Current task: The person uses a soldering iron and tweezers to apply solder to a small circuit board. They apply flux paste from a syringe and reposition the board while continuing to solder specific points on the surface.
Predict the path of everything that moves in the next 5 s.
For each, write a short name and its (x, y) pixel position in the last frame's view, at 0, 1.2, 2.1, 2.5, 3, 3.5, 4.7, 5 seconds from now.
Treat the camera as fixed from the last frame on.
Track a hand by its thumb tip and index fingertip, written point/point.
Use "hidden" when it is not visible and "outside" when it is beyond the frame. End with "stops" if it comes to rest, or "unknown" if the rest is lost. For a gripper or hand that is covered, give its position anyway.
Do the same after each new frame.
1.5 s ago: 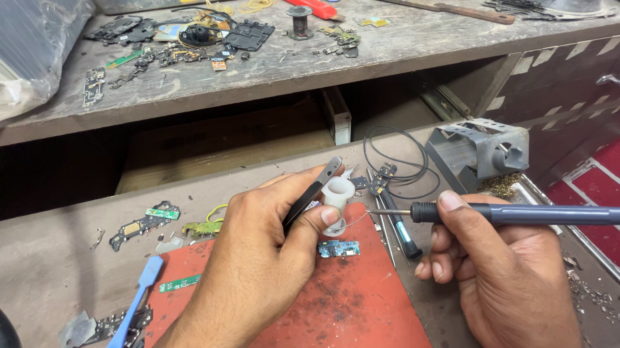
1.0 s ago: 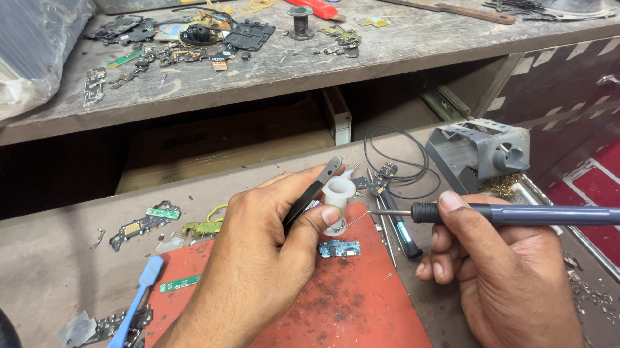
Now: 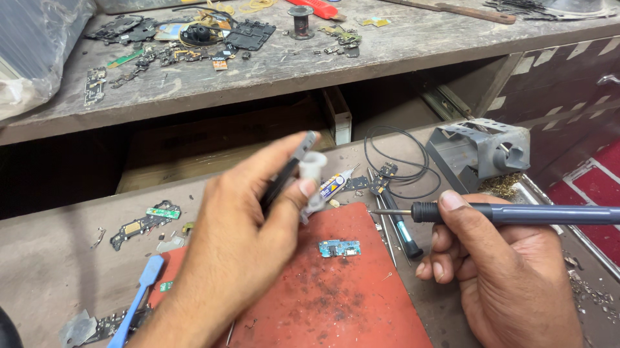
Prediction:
blue-grey soldering iron: (504, 214) (501, 214) (492, 227) (488, 230) (483, 235) (484, 232) (476, 253) (475, 253)
black tweezers: (283, 177) (286, 153) (307, 208) (306, 200) (304, 201) stops
white solder wire spool: (311, 177) hidden (295, 168) stops
left hand: (307, 180)/(310, 138) (294, 178)/(305, 169) (329, 226)/(308, 228) (328, 220)/(309, 221) (332, 220)/(308, 226) (322, 220)/(304, 221) (325, 216)/(310, 223) (324, 217)/(309, 222)
right hand: (456, 203)/(443, 213) (446, 206)/(433, 210) (426, 224)/(416, 222) (416, 231)/(412, 232) (407, 234)/(403, 230) (409, 234)/(403, 230) (396, 262)/(389, 238) (396, 261)/(389, 239)

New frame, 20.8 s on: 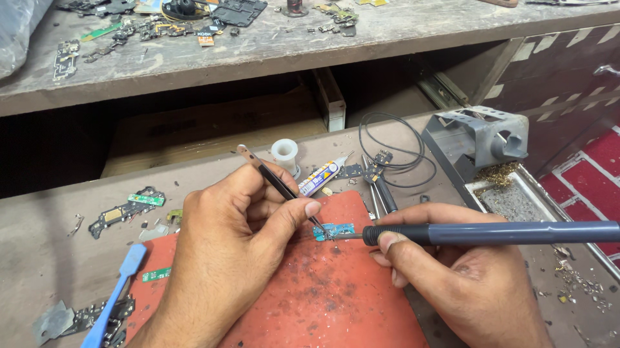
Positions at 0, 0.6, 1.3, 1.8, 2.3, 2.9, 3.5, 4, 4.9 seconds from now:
blue-grey soldering iron: (472, 233) (470, 234) (470, 236) (471, 236) (472, 234) (483, 229) (487, 231) stops
black tweezers: (282, 189) (282, 189) (281, 190) (283, 189) (283, 188) (299, 194) (300, 193) (312, 199) (263, 177)
small blue circuit board: (334, 231) (334, 231) (334, 231) (334, 231) (334, 231) (334, 231) (333, 228) (339, 229) (321, 230)
left hand: (305, 206)/(294, 198) (308, 202)/(296, 198) (305, 208)/(294, 200) (307, 204)/(295, 197) (307, 205)/(293, 199) (325, 213)/(305, 218) (328, 207)/(310, 197) (337, 216)/(320, 207) (289, 188)/(273, 186)
right hand: (391, 244)/(386, 229) (392, 244)/(386, 228) (391, 244)/(385, 230) (393, 243)/(387, 227) (396, 242)/(388, 225) (409, 226)/(402, 209) (412, 224)/(408, 205) stops

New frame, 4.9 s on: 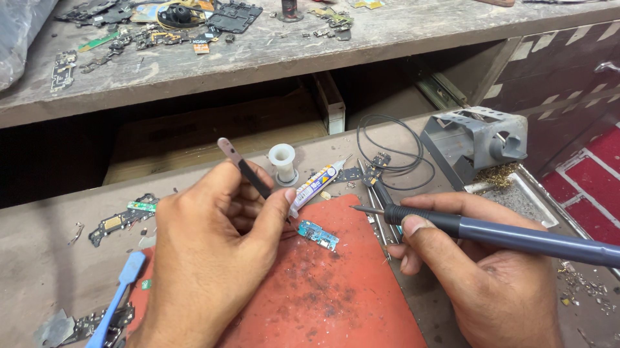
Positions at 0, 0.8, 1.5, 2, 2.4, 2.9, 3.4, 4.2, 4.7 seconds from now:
blue-grey soldering iron: (486, 232) (485, 232) (486, 232) (485, 234) (485, 234) (485, 235) (477, 238) stops
black tweezers: (259, 183) (289, 198) (253, 186) (283, 199) (285, 199) (275, 200) (287, 200) stops
left hand: (285, 194)/(270, 192) (320, 210)/(300, 216) (284, 198)/(270, 200) (306, 204)/(295, 202) (312, 206)/(299, 209) (303, 214)/(292, 216) (315, 210)/(306, 210) stops
right hand: (413, 226)/(405, 207) (411, 228)/(404, 205) (410, 227)/(403, 207) (409, 228)/(403, 206) (409, 229)/(403, 205) (409, 229)/(402, 206) (400, 238)/(390, 220) (393, 245)/(390, 228) (392, 245)/(387, 228)

